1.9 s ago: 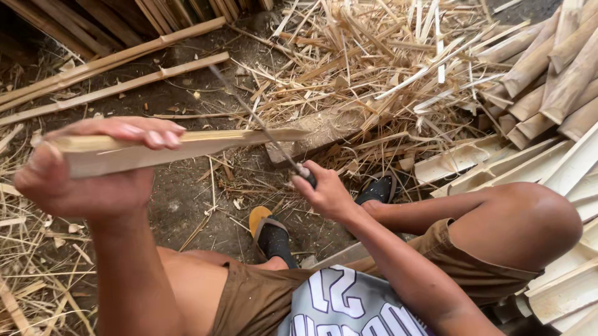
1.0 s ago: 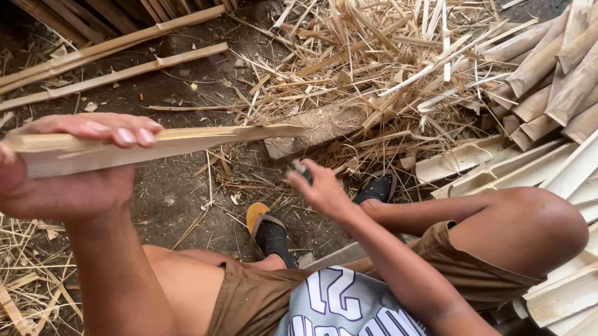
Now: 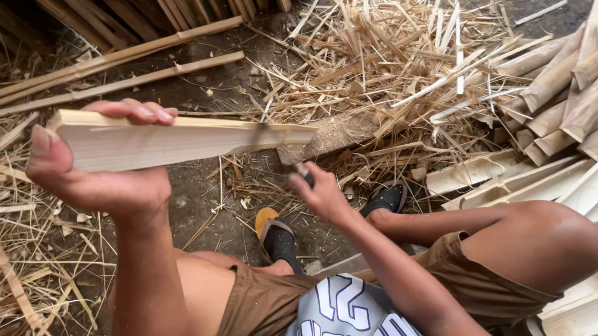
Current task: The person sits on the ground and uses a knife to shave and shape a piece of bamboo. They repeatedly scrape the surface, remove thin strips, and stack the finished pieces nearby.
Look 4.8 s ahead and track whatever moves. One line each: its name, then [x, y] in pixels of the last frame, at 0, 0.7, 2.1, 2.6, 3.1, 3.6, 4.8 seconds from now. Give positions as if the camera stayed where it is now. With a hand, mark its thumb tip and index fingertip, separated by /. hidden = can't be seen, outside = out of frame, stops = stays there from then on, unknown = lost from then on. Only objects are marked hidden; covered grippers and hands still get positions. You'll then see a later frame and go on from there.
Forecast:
split bamboo piece: [187, 139] [172, 134] [168, 133] [156, 127] [164, 124] [163, 125] [158, 110]
black-handled machete: [278, 145] [308, 137] [268, 156] [305, 149] [252, 145] [256, 137] [302, 143]
left hand: [45, 150]/[134, 128] [24, 127]/[72, 96] [114, 113]/[78, 103] [87, 110]/[63, 99] [170, 104]/[79, 102] [172, 103]/[48, 127] [121, 86]/[18, 104]
right hand: [297, 178]/[301, 181] [318, 171]/[328, 178] [295, 194]/[303, 197] [315, 171]/[324, 172] [292, 196]/[297, 191] [289, 188]/[293, 192] [311, 160]/[316, 156]

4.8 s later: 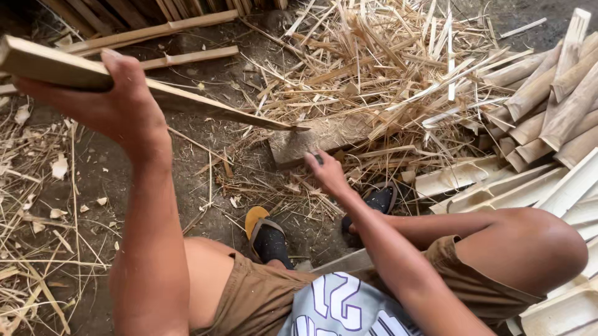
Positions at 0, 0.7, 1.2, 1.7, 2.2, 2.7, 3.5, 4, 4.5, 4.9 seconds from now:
split bamboo piece: [163, 96] [149, 99] [153, 93] [179, 56] [264, 46] [220, 75] [208, 118] [215, 125] [218, 125] [213, 127]
black-handled machete: [301, 138] [287, 136] [277, 134] [324, 139] [326, 143] [325, 140] [313, 135] [317, 125] [407, 76] [330, 90]
left hand: [127, 69]/[17, 81] [85, 60]/[3, 65] [110, 68]/[48, 61] [229, 68]/[136, 16] [282, 79]/[281, 84] [268, 72]/[259, 70] [247, 107]/[251, 101] [258, 111]/[261, 106] stops
right hand: [310, 156]/[313, 152] [304, 165]/[314, 159] [308, 179]/[314, 181] [335, 166]/[337, 180] [335, 171]/[334, 186] [327, 182]/[336, 174] [316, 171]/[323, 170] [318, 162]/[326, 161] [342, 135]/[347, 138] [328, 149]/[334, 149]

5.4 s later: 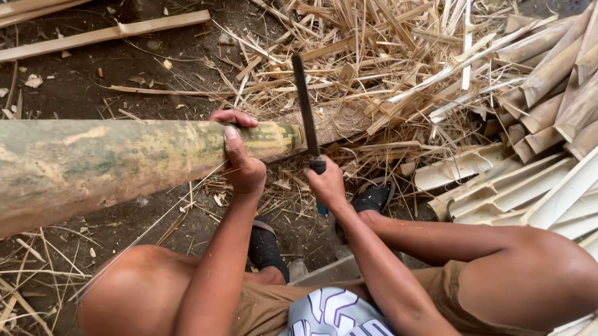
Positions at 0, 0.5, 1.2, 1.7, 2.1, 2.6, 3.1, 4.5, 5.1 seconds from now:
split bamboo piece: [173, 153] [173, 155] [167, 144] [235, 163] [216, 160] [146, 143] [162, 201] [138, 212] [144, 220]
black-handled machete: [306, 114] [306, 129] [310, 136] [317, 131] [297, 147] [320, 127] [281, 163] [279, 141] [274, 146]
left hand: [235, 129]/[237, 122] [240, 131]/[244, 123] [220, 134]/[217, 126] [255, 167]/[228, 162] [244, 143]/[237, 138] [191, 135]/[179, 126] [78, 192]/[29, 154] [100, 228]/outside [98, 228]/[10, 200]
right hand: [307, 170]/[312, 171] [309, 177]/[313, 176] [313, 183]/[319, 184] [315, 186]/[318, 187] [303, 199]/[308, 200] [310, 194]/[317, 187] [296, 215]/[309, 212] [300, 189]/[304, 182] [307, 183]/[309, 174]

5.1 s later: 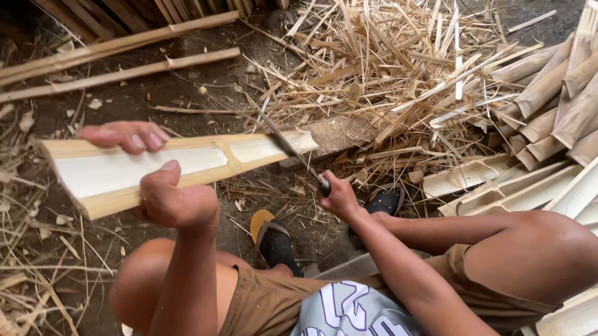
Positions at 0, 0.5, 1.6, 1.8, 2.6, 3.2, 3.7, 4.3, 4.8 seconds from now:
split bamboo piece: [196, 160] [196, 151] [214, 167] [218, 163] [230, 162] [202, 150] [180, 145] [187, 118] [175, 95]
black-handled machete: [292, 149] [323, 149] [233, 139] [312, 125] [236, 138] [322, 138] [324, 143] [330, 151] [311, 143]
left hand: [163, 160]/[111, 125] [151, 140]/[135, 106] [187, 188]/[160, 162] [182, 185]/[153, 161] [208, 188]/[184, 163] [147, 163]/[131, 143] [121, 152]/[108, 131] [198, 112]/[141, 75] [195, 86]/[145, 70]
right hand: [321, 184]/[323, 175] [336, 186]/[340, 186] [297, 202]/[297, 185] [328, 171]/[332, 164] [306, 204]/[306, 187] [328, 178]/[332, 168] [332, 178]/[335, 171] [339, 178]/[341, 191] [326, 174]/[332, 191]

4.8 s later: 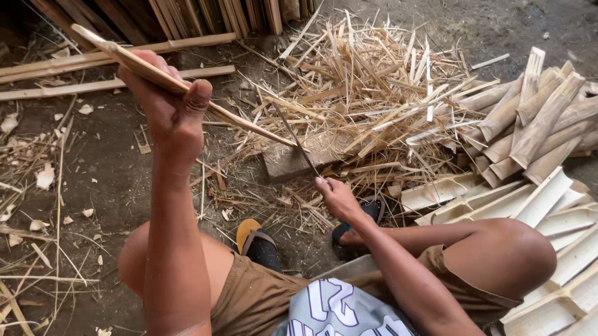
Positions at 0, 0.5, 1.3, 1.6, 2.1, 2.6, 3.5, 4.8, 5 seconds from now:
split bamboo piece: [187, 91] [182, 104] [196, 85] [186, 91] [202, 118] [176, 131] [186, 120] stops
black-handled machete: [299, 147] [319, 150] [282, 140] [323, 146] [280, 149] [288, 160] [299, 147] [262, 155] [266, 155]
left hand: [206, 83]/[162, 69] [176, 79]/[117, 54] [178, 64]/[101, 60] [172, 69]/[105, 47] [173, 111]/[178, 87] [130, 89]/[127, 88] [184, 112]/[196, 118] [124, 82]/[130, 86] [106, 74]/[103, 70]
right hand: [314, 174]/[318, 192] [329, 164]/[335, 175] [318, 186]/[320, 188] [333, 179]/[340, 187] [300, 189]/[302, 201] [301, 187]/[304, 196] [309, 188]/[312, 199] [284, 198]/[288, 205] [282, 184]/[283, 185]

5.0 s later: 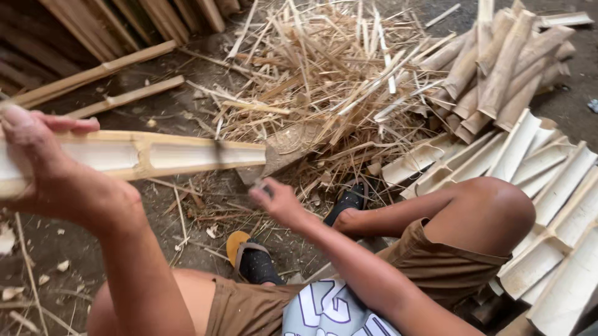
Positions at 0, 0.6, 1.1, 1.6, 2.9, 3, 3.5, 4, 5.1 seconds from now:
split bamboo piece: [126, 155] [142, 103] [137, 110] [135, 151] [156, 157] [159, 158] [160, 157] [157, 145] [167, 149]
black-handled machete: [234, 166] [290, 162] [276, 150] [266, 117] [318, 72] [265, 136] [330, 70] [294, 72] [278, 118]
left hand: [18, 123]/[16, 117] [187, 112]/[112, 84] [170, 96]/[179, 97] [157, 132]/[165, 135] [189, 132]/[189, 131] [197, 130]/[197, 132] [198, 131]/[197, 131] [207, 125]/[203, 123] [218, 126]/[210, 122]
right hand: [255, 192]/[258, 192] [303, 186]/[301, 192] [289, 192]/[293, 182] [276, 173]/[284, 168] [287, 146]/[295, 145] [284, 178]/[288, 176] [293, 142]/[295, 141] [293, 140]/[300, 135] [295, 167]/[300, 163]

